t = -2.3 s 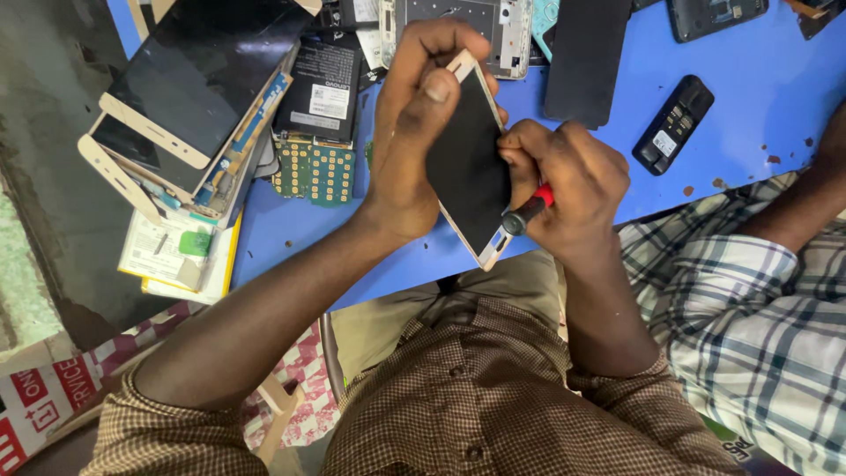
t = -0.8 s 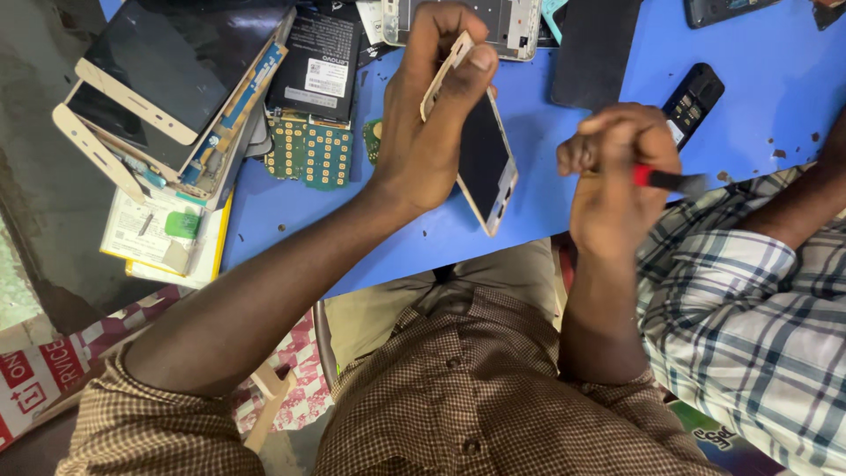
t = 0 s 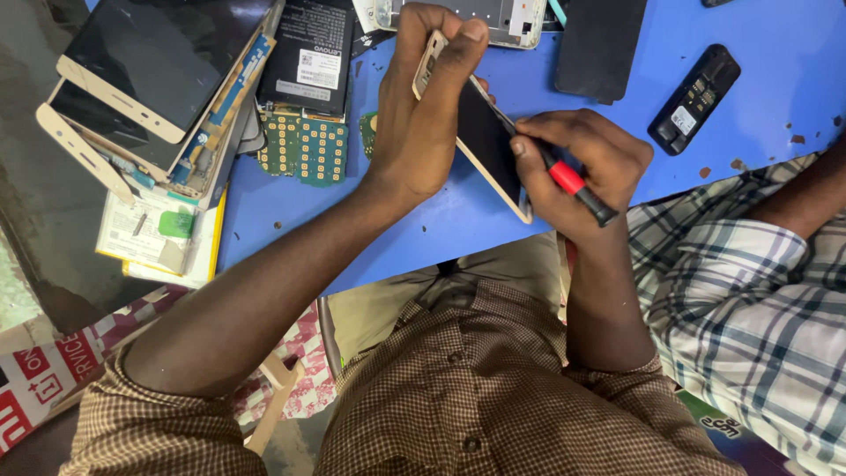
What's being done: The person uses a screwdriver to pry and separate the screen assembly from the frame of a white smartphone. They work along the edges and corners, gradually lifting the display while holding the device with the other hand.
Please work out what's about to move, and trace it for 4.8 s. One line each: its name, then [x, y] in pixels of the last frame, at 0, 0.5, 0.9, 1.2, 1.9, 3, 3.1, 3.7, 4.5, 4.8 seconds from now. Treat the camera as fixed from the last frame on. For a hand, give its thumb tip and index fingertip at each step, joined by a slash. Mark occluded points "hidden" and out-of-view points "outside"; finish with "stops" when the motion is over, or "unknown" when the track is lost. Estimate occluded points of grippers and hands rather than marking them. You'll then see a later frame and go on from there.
white-gold smartphone screen assembly: [478, 132] [478, 139] [475, 140] [476, 143] [475, 133] [505, 166] [505, 168] [506, 175] [524, 175] [528, 157]
red and black screwdriver: [563, 175] [555, 207] [552, 201] [556, 214] [612, 205] [591, 216] [590, 215] [588, 217] [621, 180] [645, 167]
left hand: [472, 39]/[462, 50] [464, 54]/[456, 52] [467, 60]/[457, 54] [465, 59]/[454, 52] [456, 61]/[452, 56] [463, 76]/outside [472, 82]/outside [513, 111]/[454, 62] [518, 219]/[540, 104] [495, 225]/[511, 112]
right hand: [516, 138]/[527, 128] [513, 160]/[522, 155] [510, 157]/[523, 153] [510, 168]/[523, 166] [556, 151]/[579, 141] [530, 218]/[570, 165] [530, 219]/[569, 164] [527, 224]/[564, 166] [561, 222]/[583, 137] [583, 202]/[612, 119]

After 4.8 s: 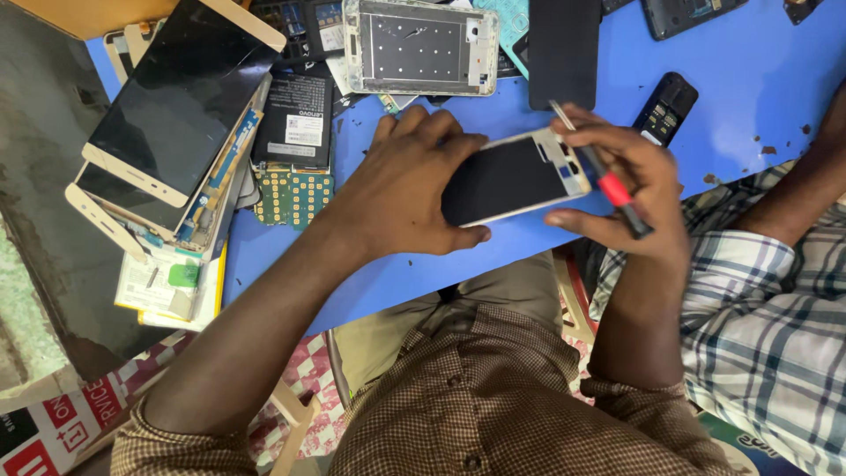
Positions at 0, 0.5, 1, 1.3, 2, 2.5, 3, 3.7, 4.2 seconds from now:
red and black screwdriver: [609, 182] [543, 217] [549, 207] [558, 203] [547, 203] [530, 207] [550, 204] [554, 204] [573, 202]
left hand: [476, 247]/[480, 141] [486, 244]/[478, 135] [480, 234]/[475, 146] [478, 233]/[474, 145] [482, 235]/[474, 149] stops
right hand: [557, 219]/[573, 141] [511, 195]/[526, 171] [512, 180]/[522, 167] [522, 174]/[534, 169] [517, 171]/[530, 170] [511, 171]/[526, 172] [515, 173]/[528, 167] [514, 171]/[528, 167] [536, 165]/[551, 165]

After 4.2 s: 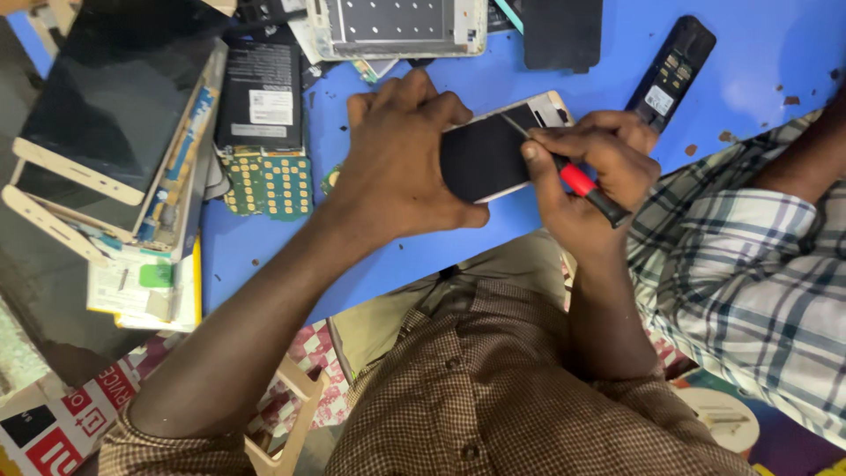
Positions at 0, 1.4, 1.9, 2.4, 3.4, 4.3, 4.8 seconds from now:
red and black screwdriver: [572, 176] [551, 175] [556, 171] [559, 176] stops
right hand: [530, 136]/[546, 136] [509, 146]/[525, 140] [508, 142]/[521, 138] [513, 142]/[530, 143] [515, 142]/[527, 140] [515, 143]/[529, 145] [516, 142]/[531, 146]

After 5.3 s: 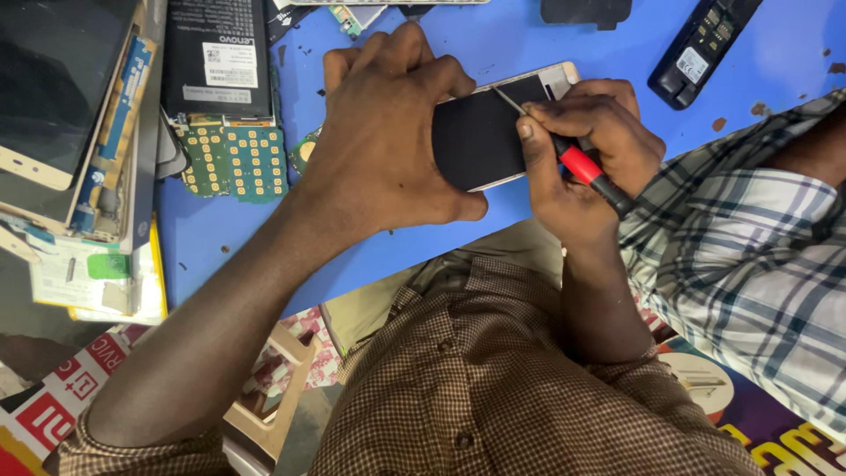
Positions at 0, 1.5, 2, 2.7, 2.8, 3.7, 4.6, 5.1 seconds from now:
red and black screwdriver: [574, 160] [574, 160] [577, 161] [585, 159] [587, 161] [569, 161] [532, 172] [539, 164]
left hand: [475, 207]/[464, 98] [472, 204]/[462, 97] [474, 203]/[465, 97] [472, 203]/[460, 93] [472, 202]/[459, 92] [470, 201]/[452, 92] [471, 194]/[449, 87] [470, 194]/[448, 85]
right hand: [522, 114]/[541, 118] [522, 117]/[542, 124] [526, 107]/[545, 112] [539, 108]/[561, 119] [542, 108]/[565, 119] [527, 103]/[546, 115] [491, 127]/[509, 130] [497, 119]/[513, 125]

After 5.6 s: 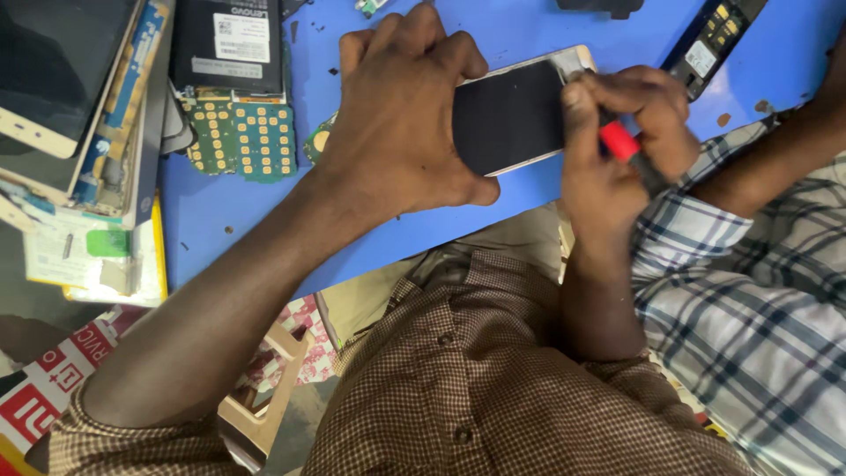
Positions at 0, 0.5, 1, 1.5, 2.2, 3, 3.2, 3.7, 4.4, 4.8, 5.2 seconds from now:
white-gold smartphone screen assembly: [496, 122] [493, 123] [492, 144] [498, 146] [502, 138] [503, 147] [498, 144] [502, 147] stops
red and black screwdriver: [613, 138] [597, 147] [614, 156] [605, 157] [621, 167] [576, 185] [558, 193] [574, 195] [568, 195] [571, 194] [623, 201]
left hand: [484, 189]/[474, 78] [482, 190]/[472, 77] [501, 109]/[487, 94] [483, 81]/[485, 79] [495, 84]/[482, 84] [487, 152]/[467, 118] [486, 149]/[468, 120] [488, 154]/[468, 123] [487, 154]/[467, 122] [492, 148]/[472, 118] [478, 105]/[476, 101]
right hand: [568, 77]/[587, 87] [551, 98]/[569, 103] [582, 105]/[595, 104] [571, 104]/[585, 104] [590, 111]/[607, 110] [524, 139]/[546, 143] [508, 153]/[535, 154] [519, 150]/[544, 155] [516, 149]/[541, 154] [520, 148]/[544, 154] [590, 159]/[617, 144]

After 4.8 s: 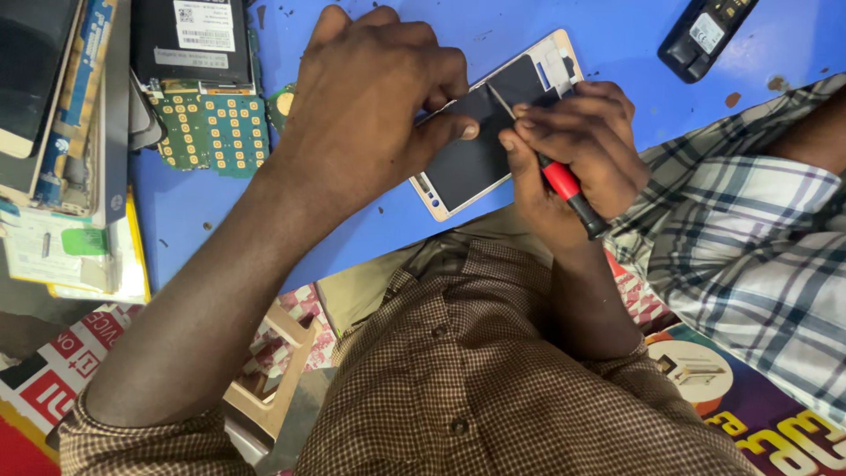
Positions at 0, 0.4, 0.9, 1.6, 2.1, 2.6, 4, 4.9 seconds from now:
white-gold smartphone screen assembly: [485, 126] [486, 129] [496, 142] [545, 87] [453, 373] hidden hidden hidden
red and black screwdriver: [556, 176] [611, 181] [668, 183] [778, 180] [750, 209] [750, 258] [743, 470] [551, 456]
left hand: [471, 132]/[446, 101] [451, 87]/[448, 83] [465, 54]/[447, 60] outside unknown
right hand: [500, 131]/[525, 135] [573, 138]/[602, 119] [617, 146]/[610, 121] [710, 93]/[678, 96] [626, 190]/[613, 205] [689, 236]/[617, 220] [528, 311]/[594, 287] [484, 246]/[537, 267]

